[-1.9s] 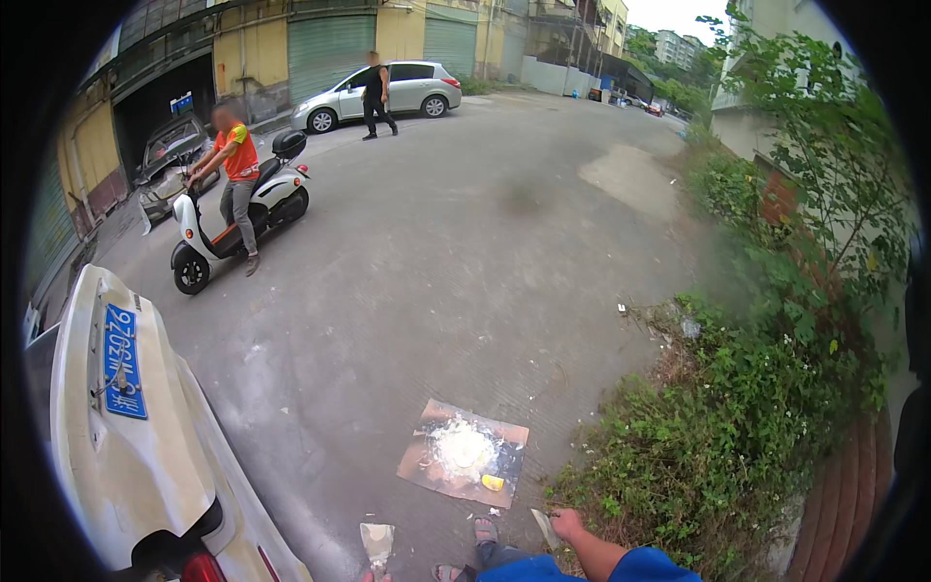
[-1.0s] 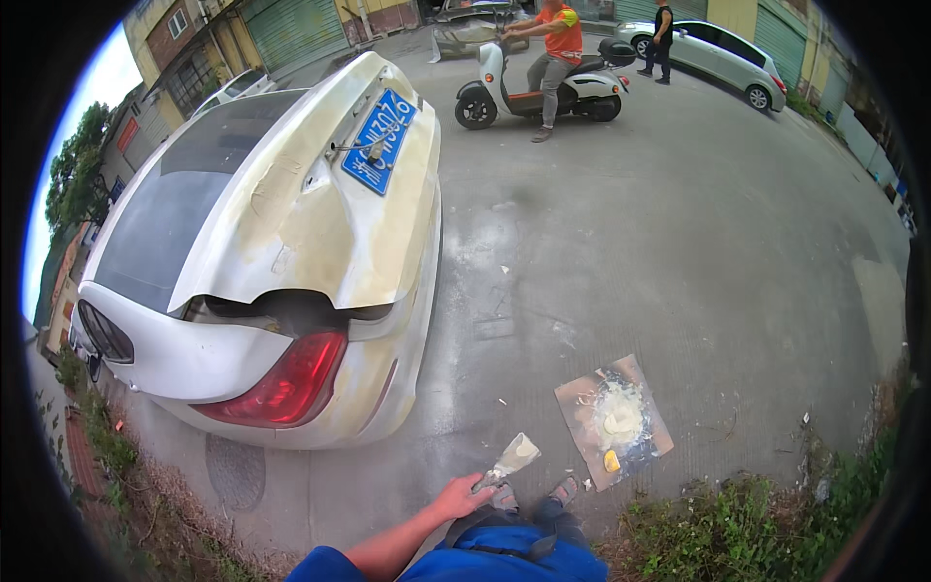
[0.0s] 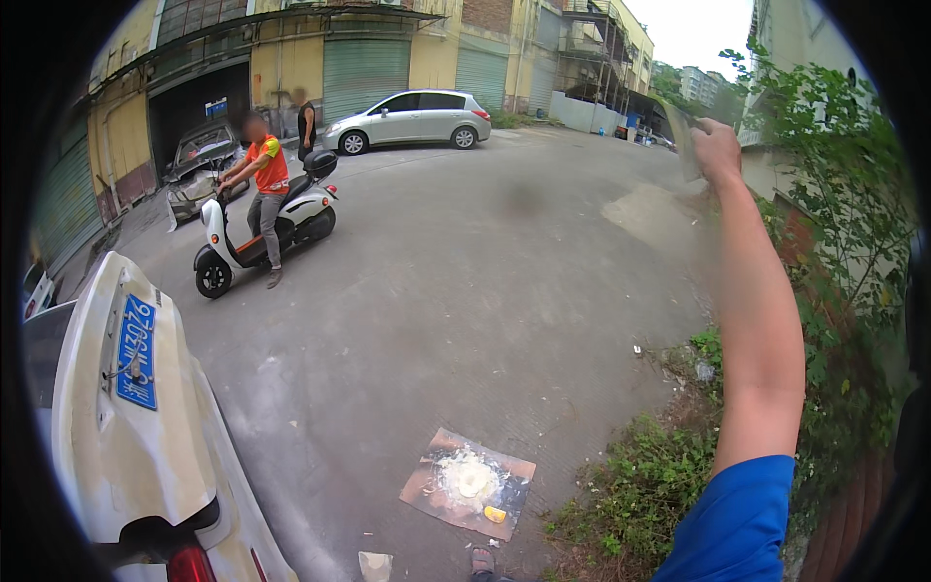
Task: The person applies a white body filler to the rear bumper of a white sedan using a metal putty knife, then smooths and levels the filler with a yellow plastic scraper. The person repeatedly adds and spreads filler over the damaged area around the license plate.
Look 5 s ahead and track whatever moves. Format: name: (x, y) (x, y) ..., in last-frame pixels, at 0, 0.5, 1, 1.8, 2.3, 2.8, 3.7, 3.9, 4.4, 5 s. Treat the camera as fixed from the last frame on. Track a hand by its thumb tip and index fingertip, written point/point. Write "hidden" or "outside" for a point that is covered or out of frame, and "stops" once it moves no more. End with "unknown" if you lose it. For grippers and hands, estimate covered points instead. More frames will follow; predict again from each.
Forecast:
metal putty knife with handle: (375, 567) (376, 572) outside (424, 550) (422, 542) (444, 486) (430, 494) (410, 509) (354, 507) (257, 491)
wide metal scraper blade: (679, 138) (655, 143) (554, 452) (489, 509) (466, 490) (456, 473) (465, 474) (474, 502) (473, 480) (331, 415)
left hand: outside outside outside (426, 565)/(428, 567) (425, 555)/(426, 557) (444, 504)/(446, 508) (433, 512)/(435, 512) (416, 523)/(420, 526) (372, 529)/(382, 531) (290, 505)/(291, 507)
right hand: (696, 128)/(694, 124) (689, 116)/(686, 112) (568, 440)/(565, 439) (498, 506)/(499, 508) (472, 486)/(473, 486) (467, 471)/(461, 469) (475, 475)/(471, 475) (480, 500)/(479, 501) (474, 463)/(470, 463) (331, 401)/(326, 398)

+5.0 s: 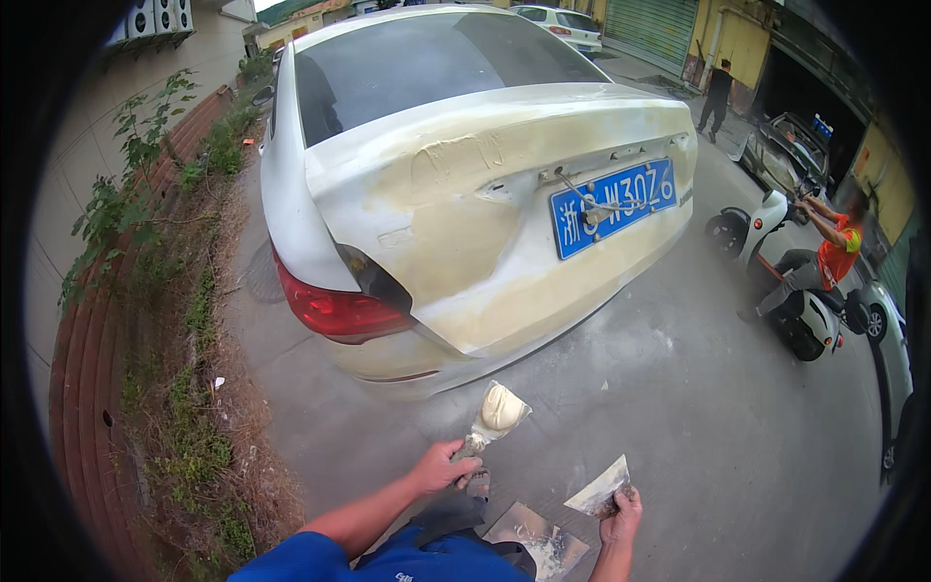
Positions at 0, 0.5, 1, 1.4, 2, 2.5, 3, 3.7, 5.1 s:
metal putty knife with handle: (495, 418) (406, 383) (378, 392) (375, 394) (358, 402) (356, 408) (364, 411) (361, 411) (526, 344)
wide metal scraper blade: (601, 490) (502, 186) (419, 163) (398, 194) (383, 181) (387, 242) (429, 190) (466, 155) (668, 301)
left hand: (478, 462)/(477, 460) (440, 423)/(433, 426) (403, 433)/(397, 427) (394, 434)/(390, 430) (379, 440)/(374, 440) (377, 444)/(375, 441) (384, 448)/(380, 443) (380, 445)/(376, 443) (510, 383)/(521, 387)
right hand: (618, 491)/(622, 484) (543, 208)/(528, 190) (449, 190)/(422, 177) (411, 210)/(385, 192) (392, 214)/(376, 195) (398, 267)/(384, 248) (444, 216)/(423, 203) (480, 187)/(463, 171) (684, 314)/(682, 291)

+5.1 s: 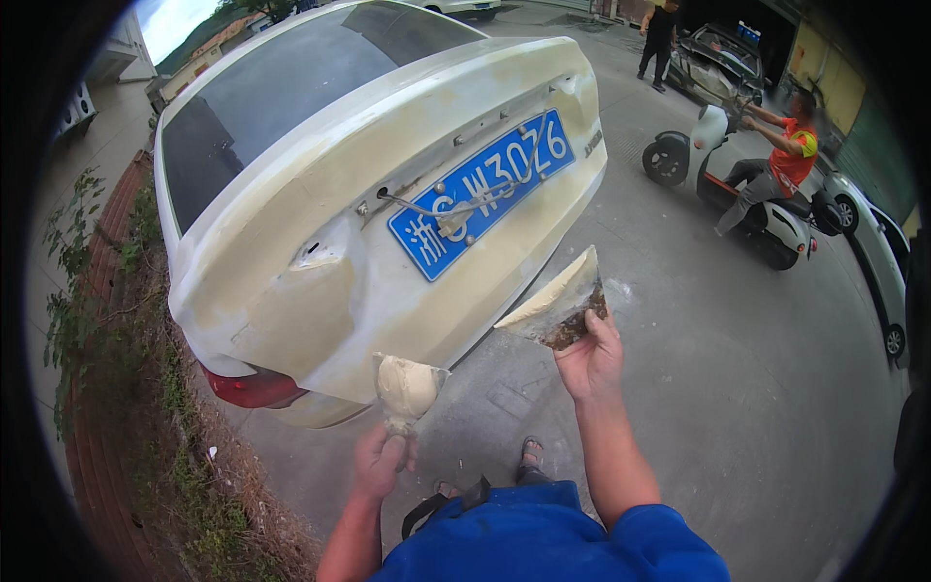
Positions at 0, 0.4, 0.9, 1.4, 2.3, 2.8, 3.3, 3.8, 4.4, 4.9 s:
metal putty knife with handle: (406, 393) (465, 359) (417, 342) (301, 363) (281, 444) (285, 437) (280, 442) (270, 450) (300, 426) (324, 377)
wide metal scraper blade: (561, 304) (546, 290) (482, 333) (457, 339) (342, 186) (308, 195) (276, 206) (332, 157) (399, 159) (427, 165)
left hand: (397, 439)/(412, 438) (443, 412)/(452, 415) (407, 402)/(422, 411) (311, 408)/(326, 407) (304, 485)/(321, 484) (302, 478)/(320, 479) (295, 480)/(314, 480) (284, 483)/(306, 485) (318, 462)/(337, 463) (348, 424)/(358, 429)
right hand: (586, 317)/(581, 285) (576, 304)/(570, 269) (498, 352)/(483, 335) (480, 368)/(461, 354) (364, 212)/(336, 198) (336, 226)/(307, 216) (299, 240)/(277, 225) (359, 174)/(333, 165) (420, 168)/(398, 159) (453, 195)/(444, 177)

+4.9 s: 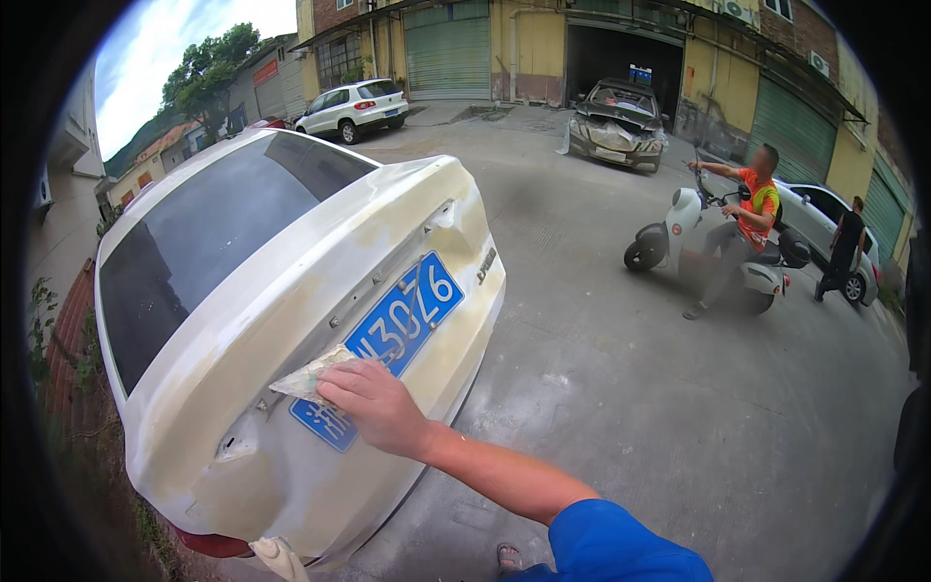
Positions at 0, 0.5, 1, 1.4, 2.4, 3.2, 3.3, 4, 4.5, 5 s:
metal putty knife with handle: (279, 557) (358, 544) outside outside outside outside outside (167, 581) (163, 560) (158, 549)
wide metal scraper blade: (313, 377) (445, 527) outside outside outside outside outside (193, 579) (189, 564) (184, 555)
yellow plastic scraper: hidden hidden outside outside outside (378, 273) (384, 274) (351, 335) (297, 397) (247, 454)
left hand: outside outside/(386, 581) outside outside outside outside outside outside outside (182, 581)/(185, 581)
right hand: (345, 402)/(330, 388) (463, 538)/(463, 524) outside outside outside (362, 280)/(365, 266) (363, 280)/(365, 265) (319, 343)/(327, 323) (266, 407)/(271, 388) (217, 461)/(221, 443)

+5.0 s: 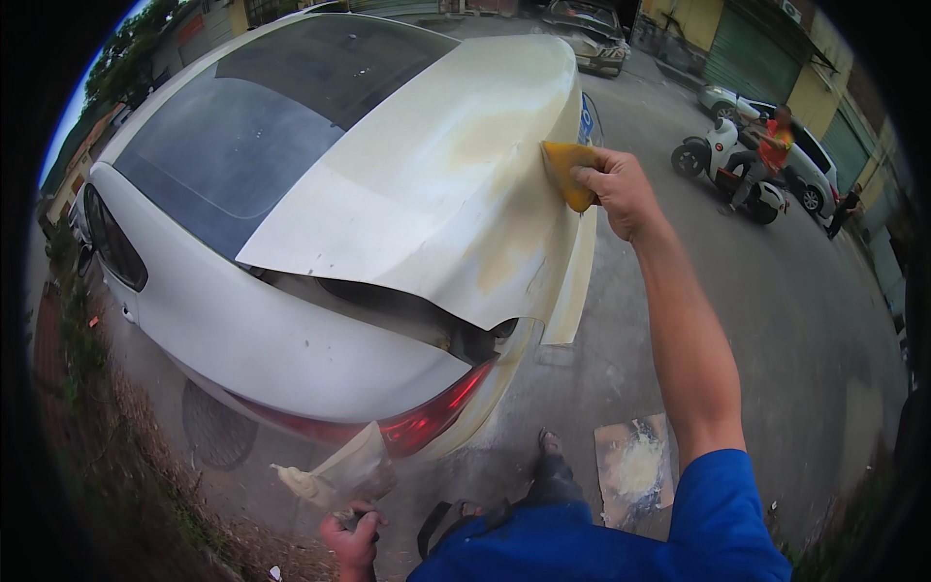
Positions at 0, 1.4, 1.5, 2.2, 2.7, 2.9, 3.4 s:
metal putty knife with handle: (310, 489) (326, 520) (330, 520) (446, 504) (462, 509) stops
wide metal scraper blade: (361, 464) (377, 492) (380, 491) (476, 458) stops
yellow plastic scraper: (570, 173) (607, 266) (604, 257) (540, 226) (548, 213) (562, 223) (575, 148)
left hand: (370, 514)/(373, 512) (389, 540)/(387, 538) (393, 541)/(391, 540) (502, 511)/(503, 512) (518, 507)/(516, 508) stops
right hand: (570, 169)/(559, 159) (617, 267)/(606, 250) (618, 254)/(608, 239) (578, 237)/(569, 220) (576, 225)/(569, 207) (584, 217)/(578, 203) (588, 156)/(582, 139)

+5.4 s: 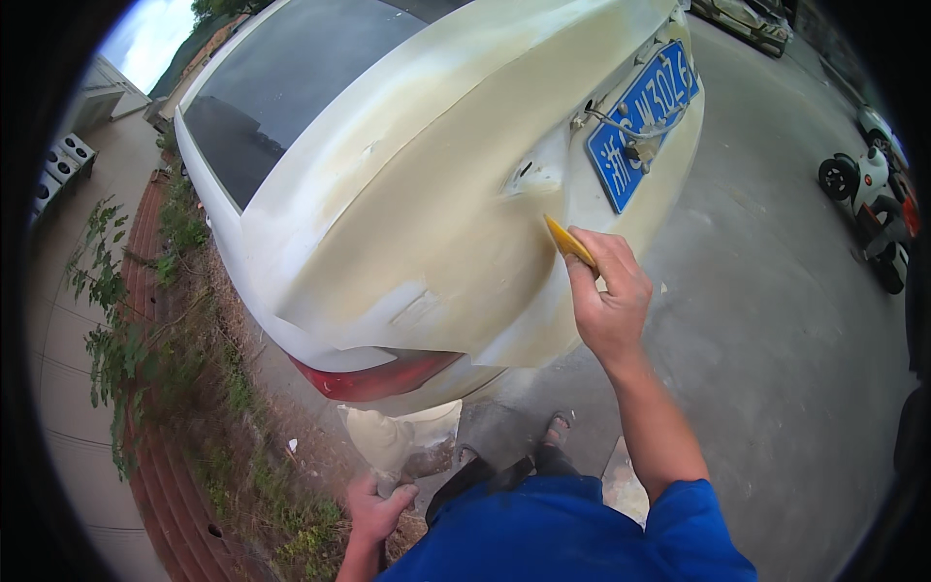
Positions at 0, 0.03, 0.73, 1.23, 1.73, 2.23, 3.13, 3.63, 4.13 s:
metal putty knife with handle: (381, 444) (383, 441) (363, 424) (340, 408) (328, 425) (345, 434) (354, 428) (356, 421) (354, 430)
wide metal scraper blade: (433, 438) (435, 437) (406, 443) (388, 440) (380, 440) (398, 444) (406, 437) stops
yellow plastic scraper: (570, 243) (584, 230) (399, 321) (436, 418) (522, 268) (532, 242) (588, 248) (581, 236) (573, 256)
left hand: (410, 489)/(406, 488) (410, 490)/(407, 488) (377, 484)/(380, 480) (353, 471)/(356, 472) (355, 481)/(360, 477) (378, 486)/(380, 489) (389, 481)/(390, 477) (390, 475)/(392, 476) (389, 480)/(393, 486)
right hand: (569, 262)/(563, 231) (577, 250)/(572, 220) (423, 345)/(399, 321) (468, 428)/(447, 416) (542, 278)/(541, 252) (541, 269)/(544, 236) (587, 247)/(582, 223) (592, 226)/(582, 213) (584, 253)/(575, 240)

